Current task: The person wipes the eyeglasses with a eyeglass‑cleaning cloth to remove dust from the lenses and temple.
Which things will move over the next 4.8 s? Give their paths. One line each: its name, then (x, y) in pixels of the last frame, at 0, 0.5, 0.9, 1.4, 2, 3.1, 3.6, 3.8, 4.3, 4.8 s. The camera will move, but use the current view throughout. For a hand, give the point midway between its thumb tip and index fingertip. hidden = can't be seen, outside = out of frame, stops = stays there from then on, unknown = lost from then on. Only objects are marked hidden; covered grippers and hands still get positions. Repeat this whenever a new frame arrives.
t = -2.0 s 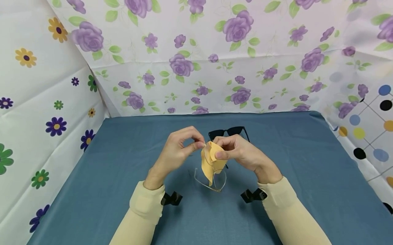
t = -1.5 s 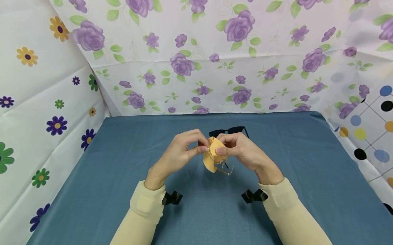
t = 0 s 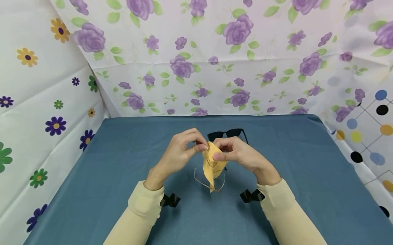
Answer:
thin gold-framed eyeglasses: (212, 168) (210, 169) (209, 169) (214, 166) (213, 160) (216, 156) (215, 153) (216, 151) (211, 146) (211, 145)
yellow cleaning cloth: (212, 163) (210, 162) (210, 162) (212, 160) (212, 155) (214, 151) (218, 143) (215, 141) (203, 144) (207, 142)
left hand: (205, 149) (205, 150) (207, 150) (205, 149) (200, 145) (199, 144) (199, 140) (200, 139) (197, 135) (199, 135)
right hand: (209, 157) (205, 156) (208, 160) (210, 155) (211, 152) (212, 143) (214, 136) (210, 137) (205, 139) (204, 140)

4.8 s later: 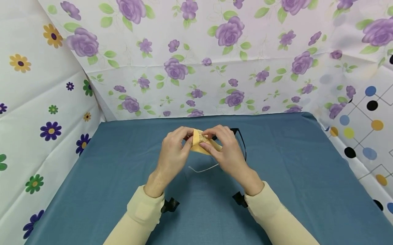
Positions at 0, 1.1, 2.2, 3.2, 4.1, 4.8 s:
thin gold-framed eyeglasses: (206, 145) (209, 144) (208, 144) (208, 140) (209, 140) (202, 128)
yellow cleaning cloth: (203, 142) (205, 135) (205, 138) (206, 135) (207, 138) (240, 131)
left hand: (194, 135) (198, 139) (203, 143) (196, 138) (194, 140) (181, 131)
right hand: (199, 140) (206, 137) (204, 137) (208, 136) (209, 139) (235, 122)

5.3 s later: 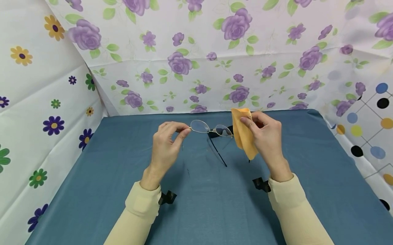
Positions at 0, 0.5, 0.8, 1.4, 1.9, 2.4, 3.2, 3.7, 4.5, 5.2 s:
thin gold-framed eyeglasses: (212, 130) (212, 131) (211, 131) (211, 133) (211, 135) (211, 135) (203, 128) (205, 136) (206, 145) (210, 137)
yellow cleaning cloth: (244, 132) (239, 129) (237, 127) (239, 131) (238, 128) (227, 132) (229, 137) (221, 137) (217, 157) (224, 147)
left hand: (189, 130) (189, 131) (187, 130) (187, 130) (187, 130) (187, 130) (178, 125) (182, 128) (183, 129) (188, 128)
right hand: (238, 118) (238, 118) (240, 115) (233, 125) (237, 123) (219, 134) (227, 125) (223, 125) (217, 142) (224, 134)

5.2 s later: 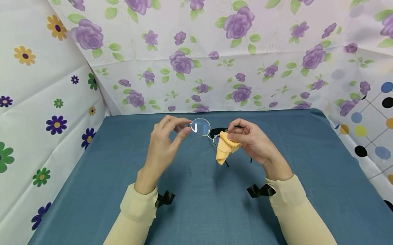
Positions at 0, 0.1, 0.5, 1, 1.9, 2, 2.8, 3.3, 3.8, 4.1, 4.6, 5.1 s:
thin gold-framed eyeglasses: (211, 137) (213, 133) (213, 131) (209, 132) (210, 134) (210, 135) (206, 133) (207, 133) (204, 130) (202, 130) (201, 130) (198, 128)
yellow cleaning cloth: (226, 146) (227, 143) (225, 142) (221, 144) (219, 147) (219, 147) (216, 145) (215, 146) (217, 144) (218, 141) (211, 136) (209, 134)
left hand: (190, 128) (195, 133) (207, 133) (207, 134) (209, 136) (208, 136) (205, 133) (205, 134) (203, 131) (201, 130) (200, 131) (197, 128)
right hand: (225, 133) (227, 131) (227, 129) (223, 132) (220, 134) (220, 134) (217, 133) (216, 134) (216, 134) (218, 130) (205, 137) (203, 142)

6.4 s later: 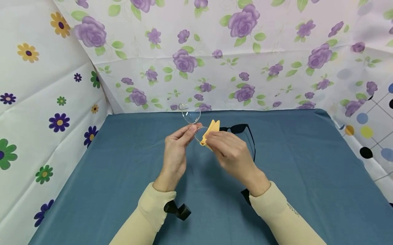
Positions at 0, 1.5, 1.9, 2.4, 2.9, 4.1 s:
thin gold-framed eyeglasses: (197, 126) (203, 130) (202, 130) (197, 127) (198, 126) (185, 120)
yellow cleaning cloth: (211, 133) (211, 132) (208, 134) (207, 135) (211, 132) (208, 141)
left hand: (195, 125) (201, 130) (199, 128) (195, 125) (194, 125) (183, 121)
right hand: (204, 144) (203, 144) (200, 149) (200, 149) (205, 144) (209, 136)

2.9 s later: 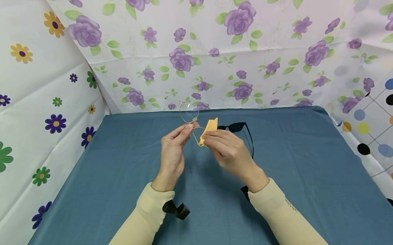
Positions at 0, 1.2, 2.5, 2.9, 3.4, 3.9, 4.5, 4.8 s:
thin gold-framed eyeglasses: (195, 125) (183, 120) (191, 122) (200, 119) (201, 120) (198, 129) (203, 137) (203, 137)
yellow cleaning cloth: (209, 131) (206, 140) (210, 136) (219, 129) (221, 129) (217, 132) stops
left hand: (192, 124) (181, 121) (189, 124) (198, 126) (193, 124) (195, 131) (199, 139) (200, 140)
right hand: (202, 143) (206, 135) (212, 137) (222, 130) (224, 128) (218, 132) stops

